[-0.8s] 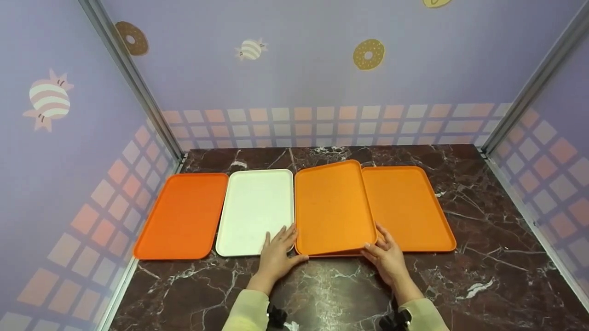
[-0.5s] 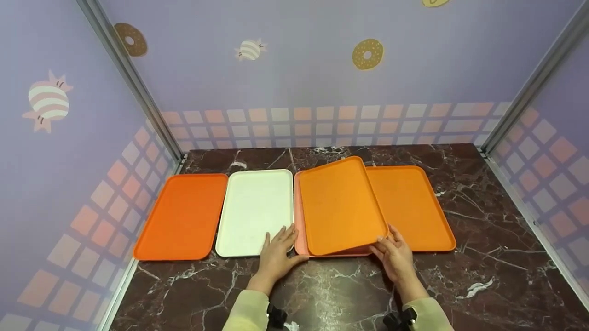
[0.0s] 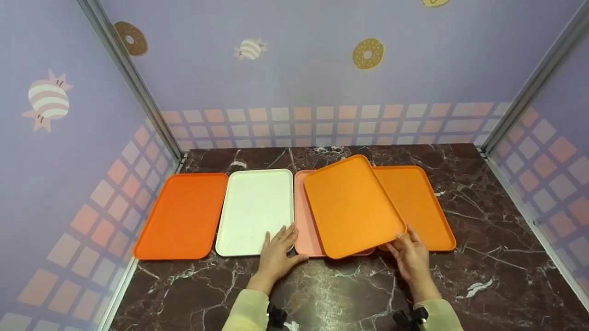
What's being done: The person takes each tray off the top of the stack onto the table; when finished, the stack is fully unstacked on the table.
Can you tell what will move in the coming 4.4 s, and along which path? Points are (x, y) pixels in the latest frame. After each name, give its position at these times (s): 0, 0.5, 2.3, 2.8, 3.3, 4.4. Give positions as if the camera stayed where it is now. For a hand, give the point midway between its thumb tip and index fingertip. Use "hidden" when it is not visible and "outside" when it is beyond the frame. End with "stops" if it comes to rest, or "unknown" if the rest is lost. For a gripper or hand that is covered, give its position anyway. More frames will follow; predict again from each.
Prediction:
orange plastic tray: (353, 205) (382, 200) hidden hidden (477, 204) hidden
right hand: (396, 224) (428, 223) unknown

